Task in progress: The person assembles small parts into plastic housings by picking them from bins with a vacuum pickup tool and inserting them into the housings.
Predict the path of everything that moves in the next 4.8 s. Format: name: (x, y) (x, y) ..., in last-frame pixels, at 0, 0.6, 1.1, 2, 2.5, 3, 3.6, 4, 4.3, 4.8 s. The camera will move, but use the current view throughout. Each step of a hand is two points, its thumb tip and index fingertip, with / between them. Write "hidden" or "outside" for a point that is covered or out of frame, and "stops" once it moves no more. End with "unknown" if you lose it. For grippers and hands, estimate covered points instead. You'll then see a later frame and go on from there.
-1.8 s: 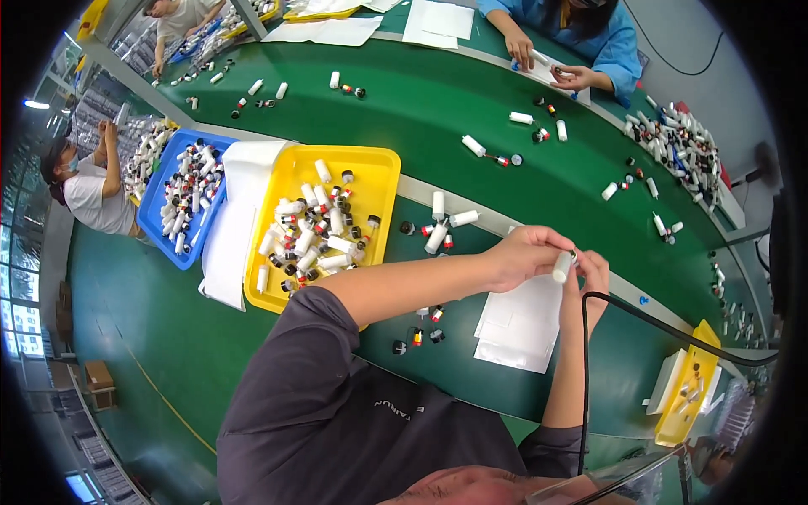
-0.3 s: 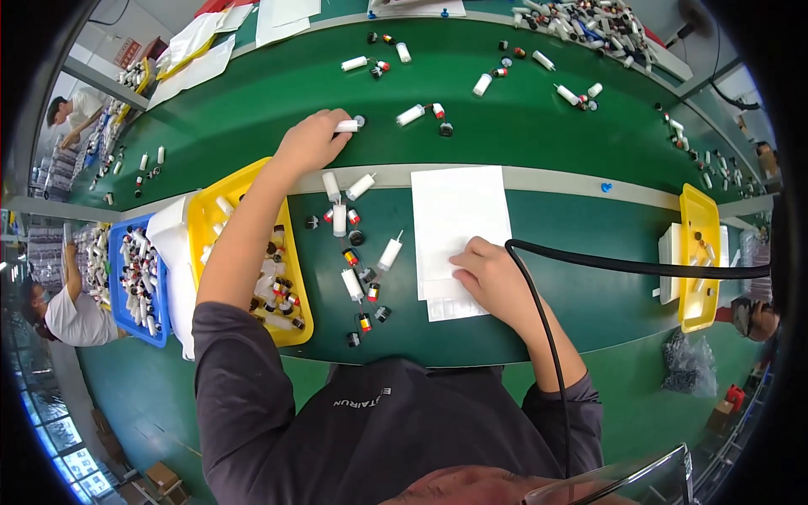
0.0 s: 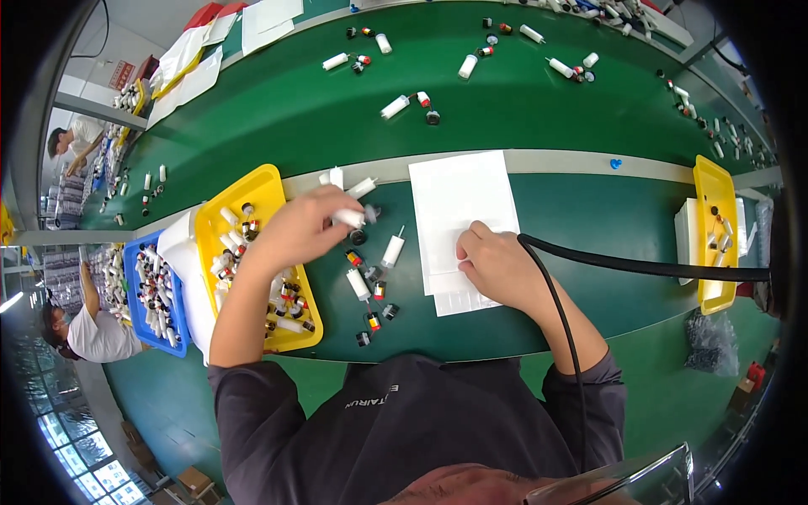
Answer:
white cylinder assembly with wired battery: (350, 217) (402, 140) (422, 146) (432, 168) (440, 168) (438, 175) (440, 86) stops
white cylinder assembly with wired battery: (467, 66) (467, 66) (467, 66) (467, 66) (467, 66) (467, 66) (467, 66) (363, 64) (410, 139) (437, 160)
small white sticker: hidden (481, 265) (484, 159) (479, 178) (472, 186) (477, 180) hidden hidden hidden hidden
left hand: (348, 228)/(356, 211) (394, 121)/(435, 125) (443, 151)/(470, 138) (474, 192)/(478, 168) (476, 202)/(485, 172) (473, 182)/(482, 169) (427, 103)/(415, 85) (375, 64)/(362, 54) (400, 98)/(430, 113) (455, 167)/(477, 155)
right hand: (466, 263)/(467, 250) (484, 269)/(492, 259) (474, 193)/(493, 168) (490, 183)/(492, 178) (485, 182)/(484, 190) (487, 178)/(490, 166) (482, 271)/(476, 252) (479, 257)/(479, 251) (485, 261)/(491, 256) (463, 203)/(492, 154)

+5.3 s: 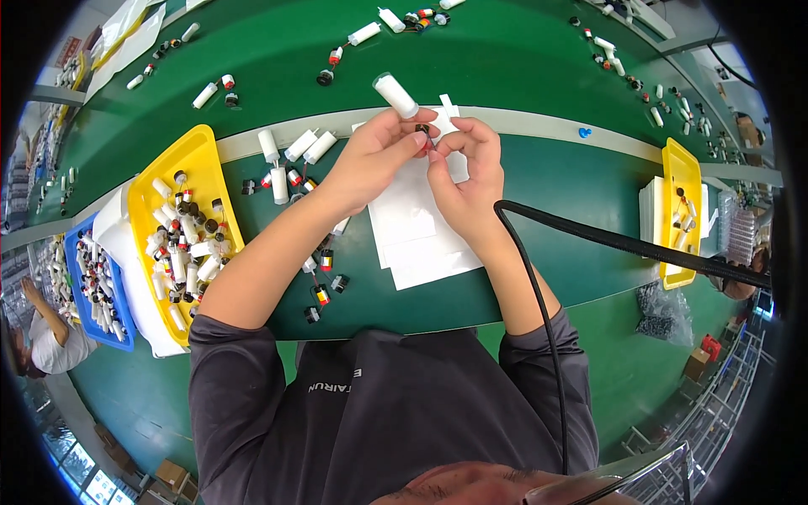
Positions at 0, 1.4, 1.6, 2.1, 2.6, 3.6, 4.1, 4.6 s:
white cylinder assembly with wired battery: (396, 97) (407, 98) (418, 104) (278, 79) stops
white cylinder assembly with wired battery: (391, 19) (391, 19) (391, 19) (361, 8) (335, 1) (411, 129) (407, 124) (422, 110)
small white sticker: (447, 106) (429, 142) hidden hidden hidden hidden hidden hidden
small white sticker: hidden hidden hidden hidden hidden (456, 211) (435, 221) (464, 113)
left hand: (420, 137)/(434, 121) (428, 144)/(442, 129) (436, 151)/(457, 134) (365, 23)/(345, 12) (340, 13)/(329, 16) (407, 124)/(413, 144) (398, 121)/(411, 135) (398, 109)/(443, 114)
right hand: (437, 158)/(455, 121) (443, 136)/(452, 132) (447, 146)/(466, 147) (431, 225)/(431, 188) (440, 234)/(436, 216) (464, 210)/(471, 206) (450, 221)/(456, 214) (426, 173)/(462, 126)

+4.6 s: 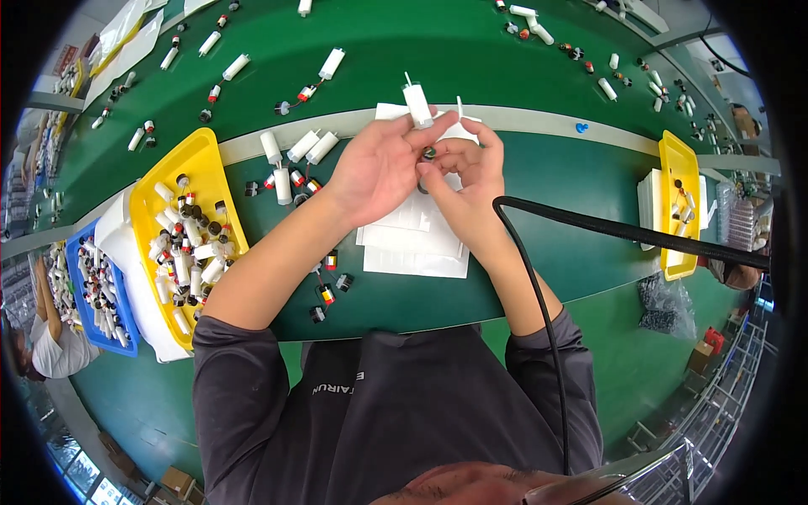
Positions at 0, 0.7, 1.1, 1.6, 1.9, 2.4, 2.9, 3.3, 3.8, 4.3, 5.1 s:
white cylinder assembly with wired battery: (418, 106) (415, 96) (422, 99) (440, 111) (441, 110) (443, 110) (426, 69) (374, 45) (308, 24) stops
white cylinder assembly with wired battery: (543, 34) (543, 34) (543, 34) (543, 34) (543, 34) (543, 34) (543, 34) (543, 34) (489, 6) (471, 93) (446, 84)
small white sticker: (460, 109) (451, 123) (450, 139) (440, 151) (438, 153) (440, 153) hidden hidden hidden hidden hidden
left hand: (394, 107)/(439, 111) (432, 145)/(437, 125) (431, 150)/(438, 124) (440, 164)/(448, 134) (440, 164)/(449, 135) (443, 164)/(454, 136) (407, 103)/(415, 86) (335, 34)/(328, 22) (452, 27)/(452, 5) (416, 80)/(442, 96) (447, 136)/(469, 122)
right hand: (424, 169)/(457, 121) (444, 157)/(465, 130) (446, 157)/(460, 138) (454, 148)/(454, 152) (454, 151)/(450, 152) (451, 148)/(448, 149) (462, 171)/(456, 151) (442, 235)/(441, 222) (439, 229)/(443, 220) (450, 225)/(455, 219) (459, 143)/(476, 118)

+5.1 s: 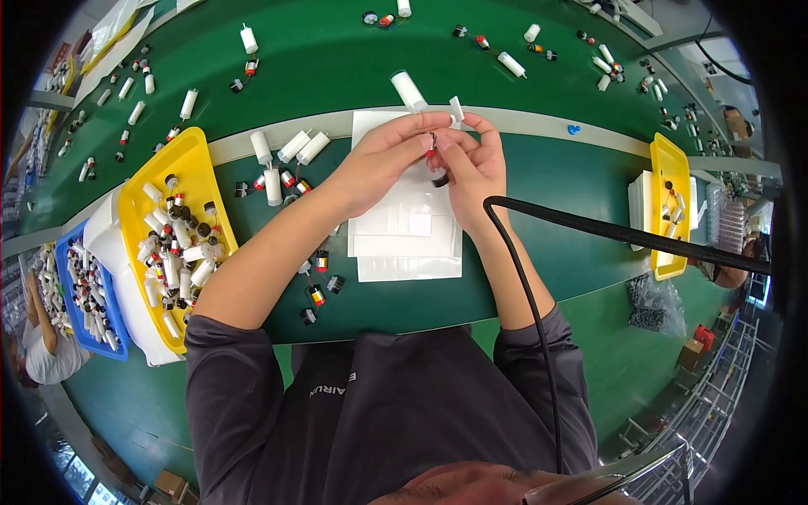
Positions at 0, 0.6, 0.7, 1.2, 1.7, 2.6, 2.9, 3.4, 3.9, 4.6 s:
white cylinder assembly with wired battery: (409, 93) (426, 94) (426, 94) (417, 107) (441, 124) (309, 59) stops
white cylinder assembly with wired battery: (511, 63) (511, 63) (511, 63) (511, 63) (511, 63) (511, 63) (511, 63) (471, 62) (483, 126) (454, 101)
small white sticker: (456, 110) (453, 112) (454, 112) (444, 138) (440, 149) hidden hidden hidden hidden hidden
left hand: (426, 139)/(449, 124) (430, 141)/(439, 116) (430, 139)/(441, 115) (431, 145)/(442, 122) (441, 160)/(449, 136) (334, 60)/(335, 31) (395, 37)/(398, 18) (398, 42)/(408, 47) (437, 106)/(430, 80) (441, 105)/(455, 112)
right hand: (438, 145)/(457, 118) (438, 153)/(460, 120) (439, 152)/(459, 119) (449, 152)/(454, 142) (451, 146)/(447, 149) (460, 234)/(455, 222) (463, 232)/(454, 216) (458, 233)/(462, 228) (452, 164)/(485, 134) (466, 167)/(496, 130)

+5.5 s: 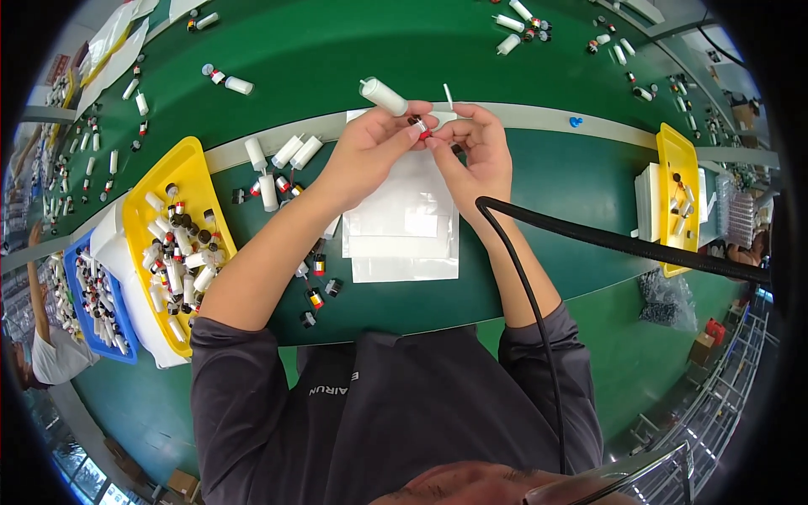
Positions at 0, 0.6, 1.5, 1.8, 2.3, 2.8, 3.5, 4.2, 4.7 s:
white cylinder assembly with wired battery: (385, 97) (381, 110) (405, 151) (382, 37) (322, 30) stops
white cylinder assembly with wired battery: (509, 44) (509, 44) (509, 44) (509, 44) (476, 41) (439, 150) (401, 100) (413, 76) (404, 93)
small white sticker: (448, 96) (429, 132) (436, 136) hidden hidden hidden hidden hidden hidden
left hand: (418, 128)/(430, 113) (421, 136)/(430, 116) (429, 143)/(443, 121) (346, 61)/(346, 42) (462, 48)/(450, 35) (414, 114)/(436, 134) (385, 92)/(416, 83) (428, 131)/(428, 100) (427, 130)/(433, 107)
right hand: (434, 142)/(456, 106) (441, 143)/(446, 129) (451, 126)/(455, 119) (453, 234)/(450, 216) (455, 231)/(455, 218) (468, 248)/(468, 239) (427, 157)/(453, 120) (433, 147)/(468, 113) (435, 147)/(457, 119)

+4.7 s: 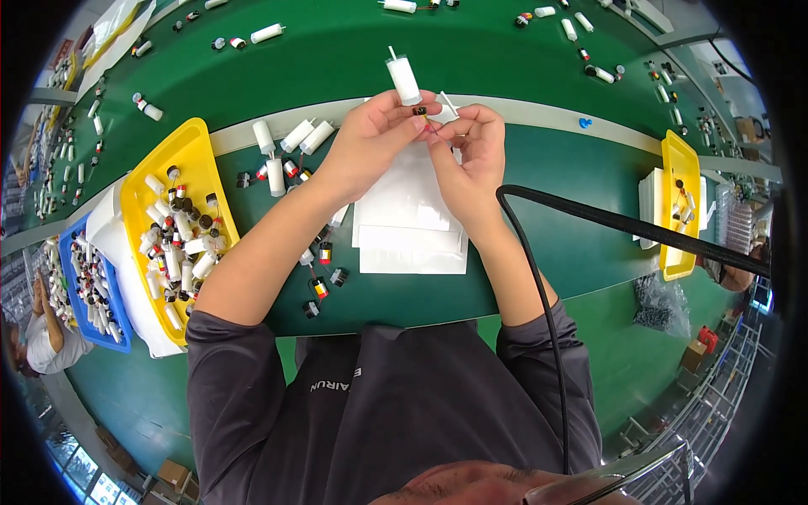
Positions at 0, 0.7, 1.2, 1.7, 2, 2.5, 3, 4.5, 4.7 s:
white cylinder assembly with wired battery: (404, 82) (401, 84) (422, 96) (427, 95) (380, 84) (227, 56) stops
white cylinder assembly with wired battery: (544, 11) (544, 11) (544, 11) (544, 11) (544, 11) (544, 11) outside (425, 72) (433, 72)
small white sticker: (448, 105) (446, 109) (421, 137) (425, 134) hidden hidden hidden hidden hidden
left hand: (425, 122)/(432, 99) (422, 133)/(429, 108) (424, 152)/(437, 120) (423, 140)/(438, 119) (403, 102)/(408, 83) (268, 37)/(269, 24) (460, 8)/outside (433, 123)/(444, 100) (434, 128)/(441, 102)
right hand: (433, 139)/(456, 112) (443, 140)/(455, 118) (434, 135)/(432, 138) (441, 130)/(445, 121) (422, 163)/(433, 148) (373, 251)/(374, 241) (378, 248)/(380, 236) (443, 140)/(469, 111) (449, 143)/(474, 113)

